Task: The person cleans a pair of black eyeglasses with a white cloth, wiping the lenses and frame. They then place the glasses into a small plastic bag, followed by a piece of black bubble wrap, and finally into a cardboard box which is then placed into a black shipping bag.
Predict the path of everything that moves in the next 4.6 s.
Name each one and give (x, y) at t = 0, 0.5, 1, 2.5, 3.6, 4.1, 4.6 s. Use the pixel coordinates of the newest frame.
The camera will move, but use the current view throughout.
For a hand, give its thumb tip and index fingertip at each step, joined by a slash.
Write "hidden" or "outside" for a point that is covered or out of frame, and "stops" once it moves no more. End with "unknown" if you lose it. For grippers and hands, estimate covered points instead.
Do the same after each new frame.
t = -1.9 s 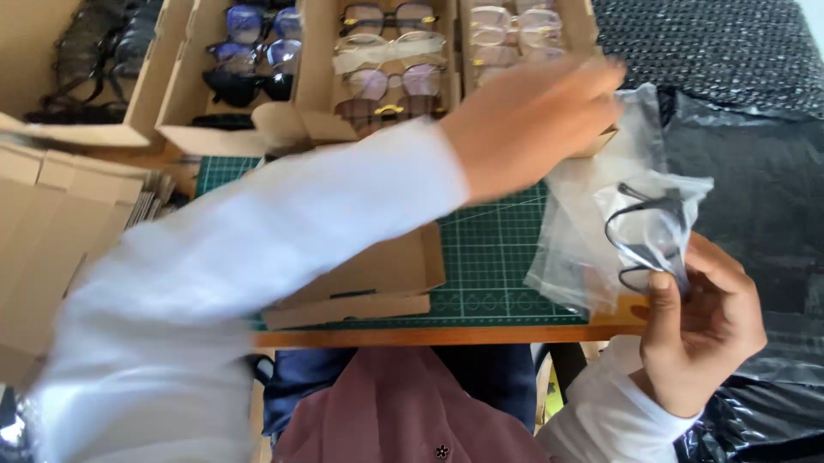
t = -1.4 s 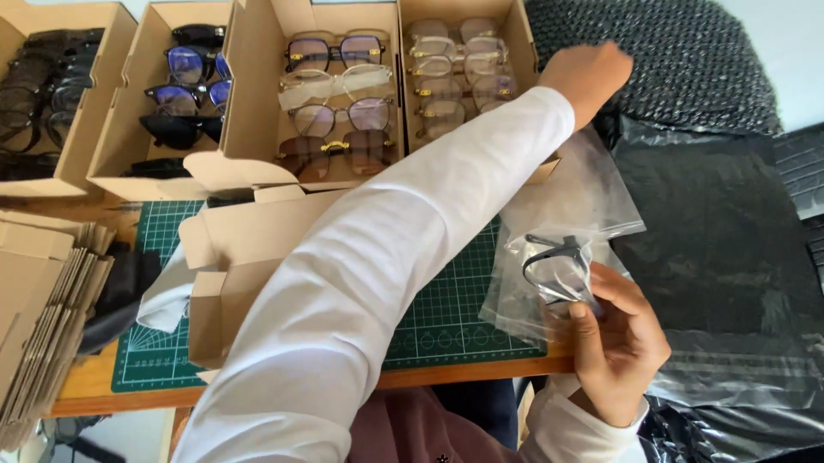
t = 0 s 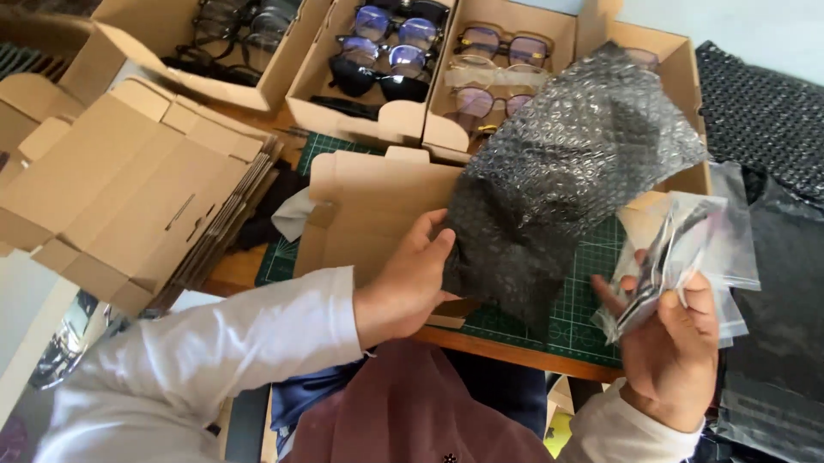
black eyeglasses in clear plastic bag: (669, 257) (530, 292) (528, 314) (517, 334) hidden hidden hidden
black bubble wrap sheet: (566, 177) (572, 188) (562, 200) (539, 256) (534, 251) (528, 253) (530, 261)
left hand: (448, 229)/(458, 214) (486, 281)/(457, 213) (479, 345)/(488, 340) (462, 332)/(478, 305) (513, 345)/(519, 299) (475, 311)/(519, 297) (499, 299)/(501, 273)
right hand: (670, 297)/(677, 270) (564, 323)/(559, 293) (570, 330)/(552, 303) (556, 378)/(553, 324) (571, 298)/(585, 288) (543, 344)/(545, 300) (577, 314)/(577, 294)

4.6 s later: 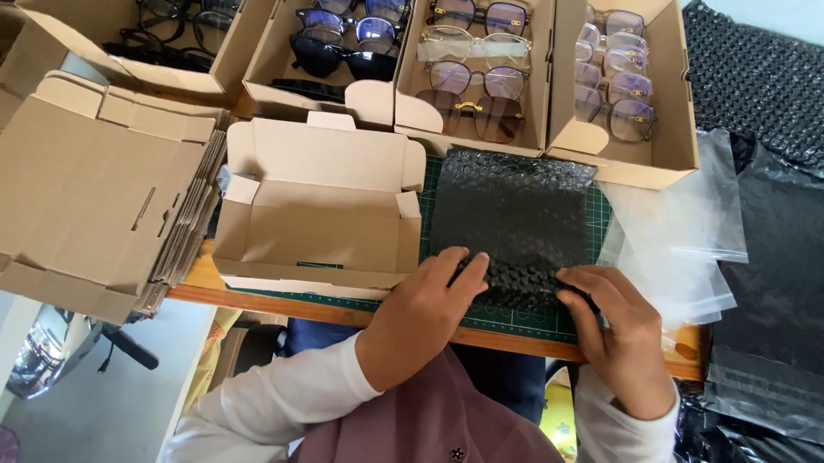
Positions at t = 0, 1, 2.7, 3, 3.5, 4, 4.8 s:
black bubble wrap sheet: (512, 244) (514, 275) (521, 221) (514, 228) (534, 232) stops
small brown cardboard box: (322, 211) (322, 211) (322, 211) (322, 211) (341, 228) (359, 243) (368, 254)
left hand: (482, 285)/(483, 258) (463, 279)/(499, 264) (291, 303)/(257, 253) (253, 315)/(212, 257) (279, 319)/(252, 276) (303, 337)/(279, 305) (285, 322)/(279, 301)
right hand: (563, 296)/(562, 275) (551, 298)/(552, 280) (532, 250)/(549, 228) (500, 261)/(531, 234) (394, 311)/(398, 269) (413, 333)/(431, 285) (425, 314)/(435, 308)

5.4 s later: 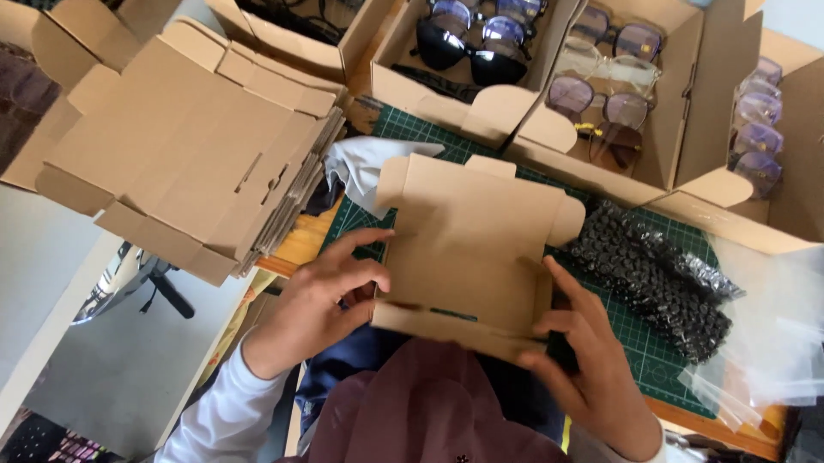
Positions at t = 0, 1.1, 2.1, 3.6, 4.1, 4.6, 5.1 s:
black bubble wrap sheet: (648, 279) (648, 279) (636, 265) (463, 278) (485, 288) (484, 300) (486, 300)
small brown cardboard box: (469, 260) (469, 253) (466, 255) (483, 244) (486, 256) (488, 267) (497, 278)
left hand: (388, 303)/(385, 290) (451, 313)/(459, 310) (440, 305)/(461, 314) (473, 322)/(456, 277) (467, 330)/(436, 246) (466, 342)/(442, 260) (463, 335)/(444, 254)
right hand: (525, 360)/(536, 334) (515, 339)/(529, 324) (633, 295)/(638, 259) (466, 277)/(462, 254) (588, 279)/(591, 271) (573, 292)/(568, 288) (567, 299)/(614, 305)

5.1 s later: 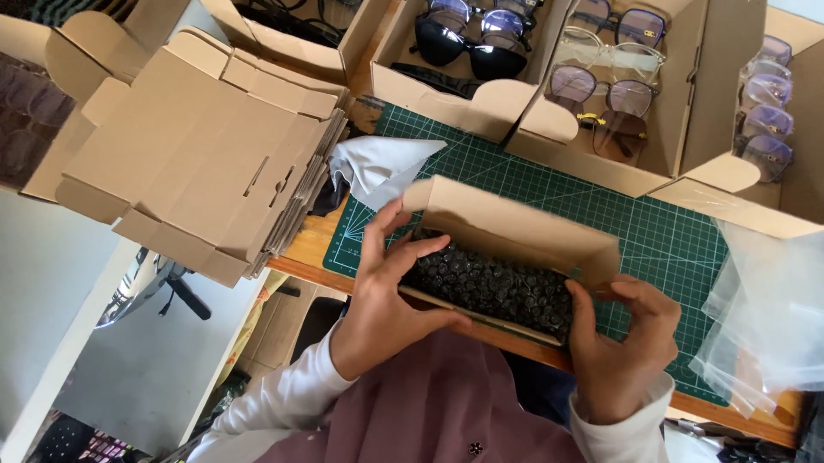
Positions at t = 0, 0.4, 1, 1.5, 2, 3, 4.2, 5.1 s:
black bubble wrap sheet: (492, 286) (491, 280) (480, 297) hidden hidden hidden hidden hidden
small brown cardboard box: (502, 264) (500, 265) (495, 277) (493, 279) (489, 277) (495, 276) (568, 318) (767, 430)
left hand: (470, 321)/(448, 242) (469, 312)/(435, 241) (466, 312)/(417, 234) (450, 301)/(416, 278) (456, 302)/(416, 277) (465, 314)/(431, 284) (563, 355)/(586, 325) outside
right hand: (573, 283)/(620, 286) (563, 291)/(633, 266) (577, 323)/(592, 305) (524, 325)/(552, 321) (468, 328)/(490, 292) (486, 308)/(481, 300) (551, 366)/(588, 344) (716, 443)/(771, 459)

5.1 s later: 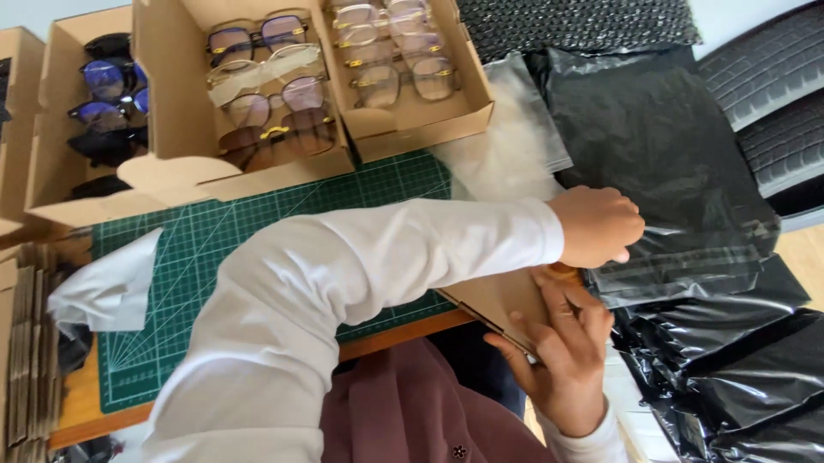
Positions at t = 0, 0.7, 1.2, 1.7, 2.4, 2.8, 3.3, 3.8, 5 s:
small brown cardboard box: (509, 302) (466, 306) (512, 355) (441, 362) (376, 360) (385, 300) (407, 330) (364, 333) (313, 366)
black plastic shipping bag: (657, 167) (602, 212) (42, 336) outside (18, 427) (89, 399) (52, 414) (68, 428) (112, 409)
left hand: (620, 254)/(602, 245) (643, 106)/(672, 67) (109, 405)/(126, 402) outside (171, 441)/(174, 420) (256, 412)/(255, 382) (195, 425)/(215, 390) (237, 436)/(252, 394) (231, 407)/(230, 379)
right hand: (482, 338)/(520, 324) (486, 362)/(515, 337) (560, 346)/(527, 297) (511, 399)/(470, 361) (418, 393)/(420, 358) (410, 352)/(429, 308) (437, 357)/(445, 335) (378, 369)/(391, 342) (340, 400)/(292, 381)

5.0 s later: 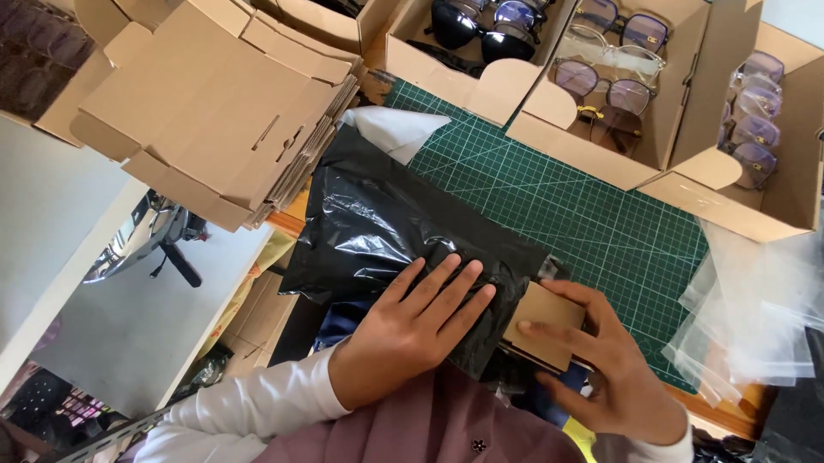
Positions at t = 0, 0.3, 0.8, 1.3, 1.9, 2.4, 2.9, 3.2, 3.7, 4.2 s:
small brown cardboard box: (541, 328) (536, 327) (530, 322) (608, 334) (584, 346) (572, 336) hidden hidden hidden hidden
black plastic shipping bag: (412, 244) (403, 245) (415, 234) (485, 246) (462, 248) (460, 245) (466, 251) (463, 252) (455, 254) (486, 251)
left hand: (462, 308)/(492, 289) (463, 311)/(488, 289) (484, 312)/(505, 287) (552, 320)/(575, 304) (531, 327)/(551, 306) (528, 318)/(545, 299) (506, 315)/(521, 290) (505, 324)/(522, 297) (463, 298)/(497, 270) (485, 320)/(530, 263)
right hand: (539, 370)/(521, 326) (574, 358)/(513, 324) (552, 341)/(510, 308) (624, 352)/(611, 296) (591, 347)/(576, 306) (588, 317)/(575, 290) (559, 335)/(561, 272) (547, 338)/(550, 285) (561, 337)/(551, 285) (595, 303)/(580, 297)

